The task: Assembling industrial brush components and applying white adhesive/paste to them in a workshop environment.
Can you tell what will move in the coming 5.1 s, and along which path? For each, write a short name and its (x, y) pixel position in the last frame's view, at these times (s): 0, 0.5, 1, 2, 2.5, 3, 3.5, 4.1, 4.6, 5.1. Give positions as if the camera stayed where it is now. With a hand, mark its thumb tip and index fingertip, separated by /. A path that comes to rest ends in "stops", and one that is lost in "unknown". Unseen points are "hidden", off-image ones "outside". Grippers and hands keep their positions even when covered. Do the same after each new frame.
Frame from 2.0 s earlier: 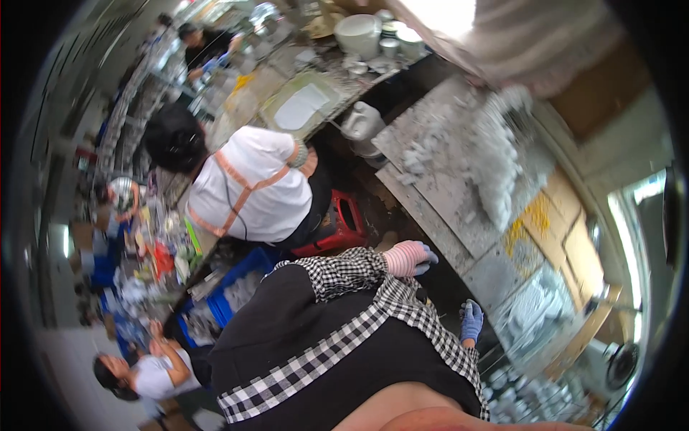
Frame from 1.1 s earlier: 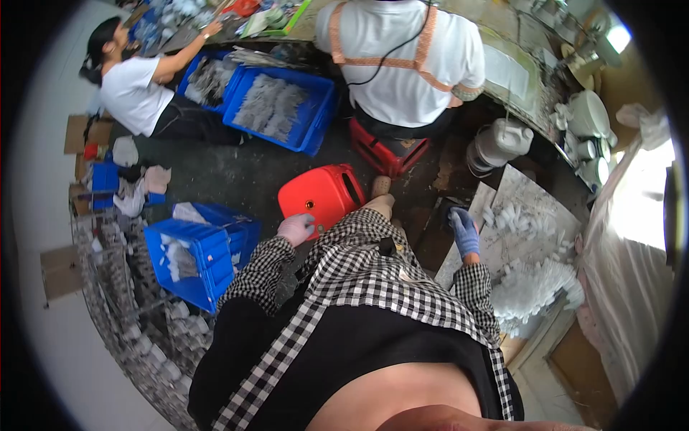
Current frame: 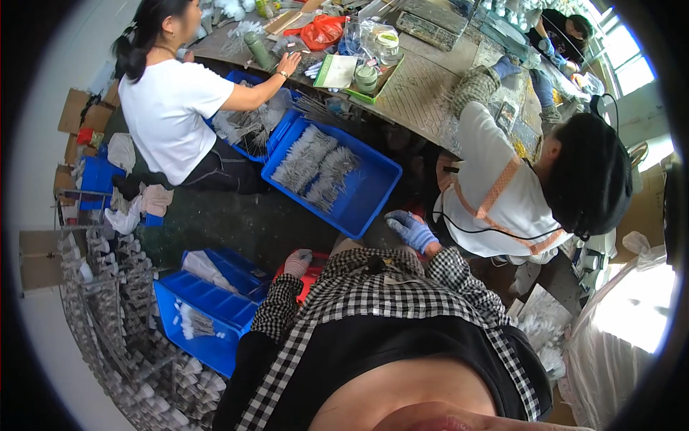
paste-stained clear plastic bottle: hidden hidden hidden outside outside outside (342, 129) (468, 228) (539, 301) (542, 322)
left hand: (312, 255)/(312, 251) (356, 146)/(357, 144) (400, 64)/(397, 66) (397, 52)/(395, 56) (364, 62)/(363, 65) (309, 65)/(301, 47) (350, 131)/(362, 133) (461, 253)/(473, 228) (527, 317)/(541, 304) (534, 333)/(546, 320)
right hand: (391, 221)/(390, 216) (393, 21)/(395, 22) outside outside outside outside (344, 120)/(340, 90) (528, 274)/(530, 272) (541, 361)/(543, 361) (546, 366)/(550, 363)

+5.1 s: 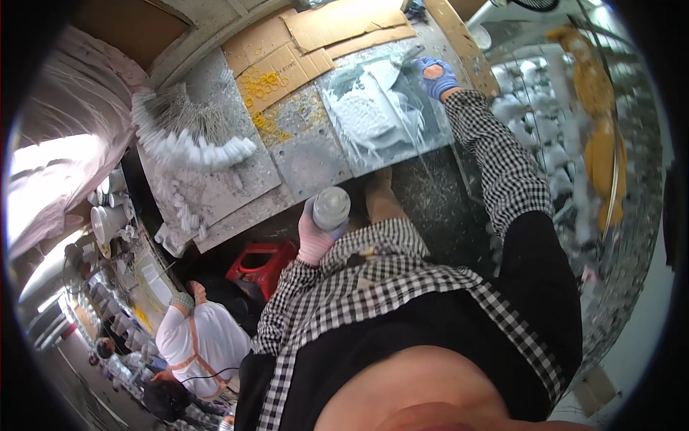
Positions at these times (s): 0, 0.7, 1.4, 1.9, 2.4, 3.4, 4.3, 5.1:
paste-stained clear plastic bottle: (331, 209) (371, 198) (370, 227) (358, 260) (270, 216) (274, 171) stops
metal putty scraper: (412, 59) (405, 68) (419, 54) (430, 44) (372, 126) (327, 124) (335, 138) (355, 137)
left hand: (348, 222)/(326, 196) (374, 185)/(371, 173) (397, 173)/(382, 157) (384, 181)/(354, 155) (313, 187)/(298, 172) (285, 166)/(274, 153) (298, 167)/(288, 153) (283, 152)/(288, 150)
right hand: (421, 76)/(417, 64) (428, 62)/(428, 55) (448, 54)/(449, 54) (454, 54)/(460, 51) (376, 138)/(381, 127) (336, 130)/(343, 128) (345, 150)/(350, 148) (362, 151)/(371, 149)

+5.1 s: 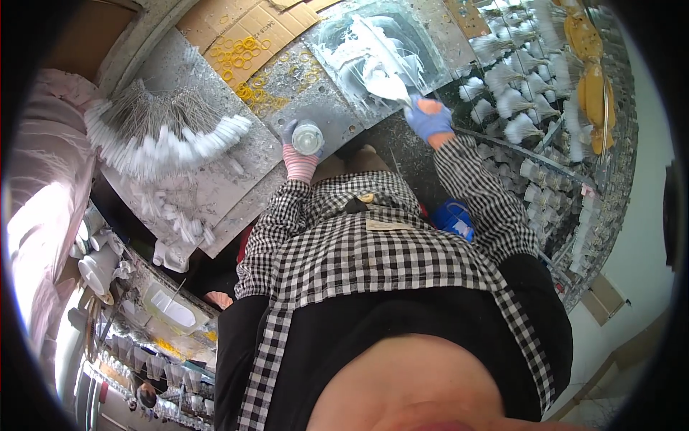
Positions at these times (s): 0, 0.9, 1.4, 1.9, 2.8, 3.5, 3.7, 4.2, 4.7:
paste-stained clear plastic bottle: (307, 139) (288, 165) stops
metal putty scraper: (393, 91) (370, 53) (410, 78) (354, 58) (362, 11) (389, 59) (363, 57) (342, 45) (329, 53)
long thin metal rod: (388, 61) (388, 61) (376, 83) (368, 106) (360, 121) (375, 113) (380, 113) (372, 106) (371, 112)
left hand: (295, 125)/(300, 122) (406, 146)/(395, 133) (402, 131)/(406, 124) (369, 143)/(374, 138) (371, 151)/(375, 145) (379, 148)/(380, 143) (382, 148)/(383, 144) (377, 145)/(375, 142) (378, 144)/(374, 138)
right hand: (407, 107)/(416, 104) (385, 64)/(395, 65) (434, 83)/(437, 78) (382, 53)/(386, 49) outside (411, 52)/(417, 49) (391, 53)/(391, 48) (349, 38)/(353, 29) (341, 43)/(338, 36)

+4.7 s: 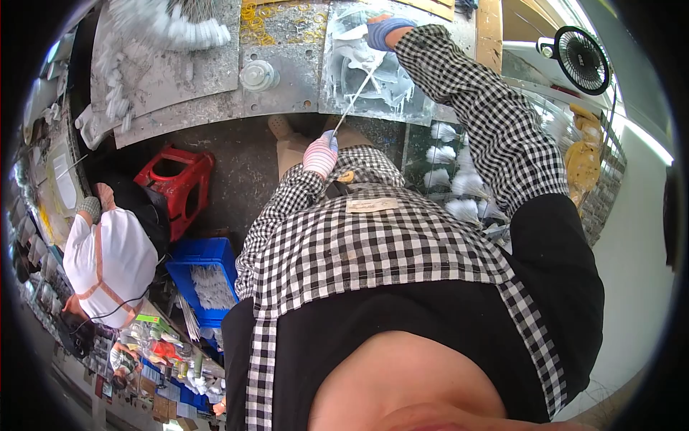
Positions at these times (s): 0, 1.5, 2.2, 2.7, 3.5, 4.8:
metal putty scraper: (356, 34) (394, 57) (408, 44) (385, 43) (424, 36) (382, 100)
long thin metal rod: (358, 92) (359, 93) (342, 101) (319, 82) (335, 81) (328, 78)
left hand: (334, 137)/(333, 130) (325, 135)/(322, 129) (289, 147)/(285, 142) (287, 152)/(284, 150) (305, 147)/(300, 148) (293, 134)/(288, 135)
right hand: (373, 34)/(376, 28) (415, 64)/(416, 59) (433, 54)/(433, 49) (417, 35)/(414, 31) (449, 31)/(448, 29) (400, 122)/(404, 116)

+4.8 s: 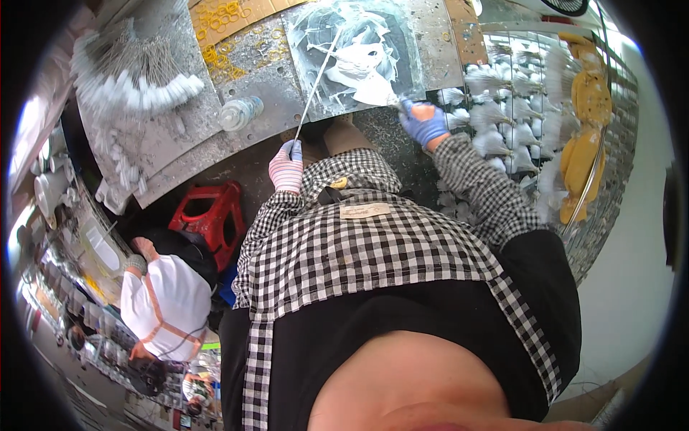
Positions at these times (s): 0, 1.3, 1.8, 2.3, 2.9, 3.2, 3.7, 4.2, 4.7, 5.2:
metal putty scraper: (380, 93) (410, 53) (358, 53) (407, 82) (401, 26) (380, 10) (347, 9) (333, 46) (360, 37) (359, 54)
long thin metal rod: (317, 84) (325, 91) (339, 95) (340, 89) (341, 100) (334, 105) (331, 103) (343, 104) (338, 116) (323, 87)
left hand: (298, 142)/(295, 142) (314, 155)/(313, 153) (329, 148)/(329, 148) (327, 146)/(325, 145) (331, 155)/(329, 153) (333, 165)/(333, 163) (340, 172)/(340, 170) (338, 177)/(335, 175) (328, 184)/(323, 181) (320, 157)/(318, 156)
right hand: (402, 112)/(406, 105) (435, 56)/(432, 51) (384, 56)/(385, 52) (425, 99)/(433, 94) (421, 24)/(420, 21) outside outside (335, 23)/(336, 20) (377, 13)/(375, 12) (393, 40)/(394, 39)

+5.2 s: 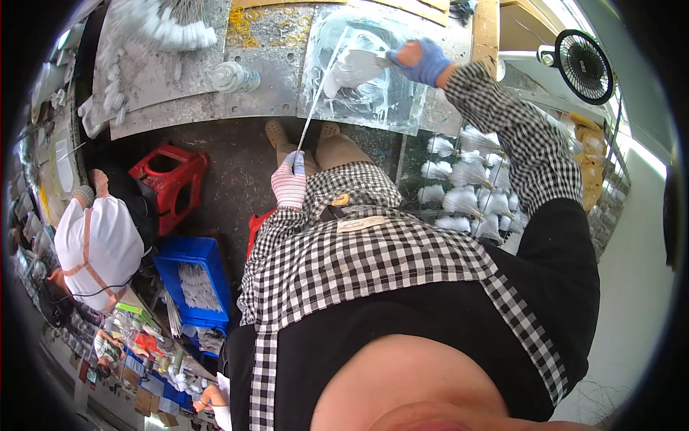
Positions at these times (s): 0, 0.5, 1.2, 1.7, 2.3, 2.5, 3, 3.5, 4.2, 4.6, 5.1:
metal putty scraper: (366, 65) (367, 97) (365, 85) (367, 69) (343, 55) (354, 68) (368, 63) (401, 72) (380, 106) (354, 119) (368, 87)
long thin metal rod: (322, 87) (318, 96) (322, 77) (338, 86) (334, 104) (337, 103) (337, 109) (348, 107) (324, 88) (320, 88) (311, 91)
left hand: (300, 156)/(297, 155) (293, 148)/(290, 146) (279, 135)/(277, 134) (303, 130)/(298, 129) (297, 140)/(295, 136) (298, 141)/(295, 138) (294, 146)/(290, 140) (278, 154)/(274, 150) (292, 142)/(287, 142) (289, 142)/(280, 132) (226, 67)/(229, 59)
right hand: (402, 59)/(404, 59) (380, 121)/(386, 115) (373, 111)/(380, 111) (387, 79)/(390, 77) (362, 69)/(365, 63) (374, 81)/(375, 74) (389, 73)/(390, 70) (427, 82)/(427, 77) (402, 118)/(403, 111) (363, 145)/(370, 135) (385, 109)/(390, 104)

